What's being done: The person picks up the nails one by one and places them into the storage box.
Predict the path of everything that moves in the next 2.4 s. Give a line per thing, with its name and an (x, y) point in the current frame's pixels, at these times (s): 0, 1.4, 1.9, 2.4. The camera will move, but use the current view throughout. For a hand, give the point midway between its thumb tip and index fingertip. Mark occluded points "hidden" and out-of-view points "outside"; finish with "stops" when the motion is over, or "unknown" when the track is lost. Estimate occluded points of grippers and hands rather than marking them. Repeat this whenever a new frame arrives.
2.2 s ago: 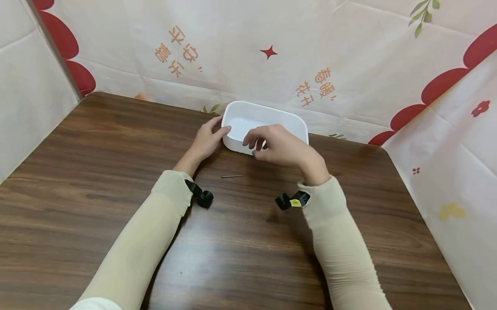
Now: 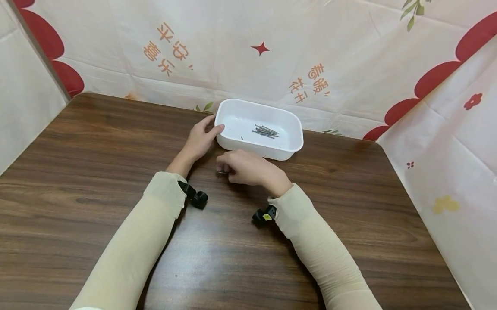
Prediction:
thin gray metal nail: (225, 173) (264, 126) (265, 128) hidden
right hand: (234, 174) (269, 126) (273, 126) unknown

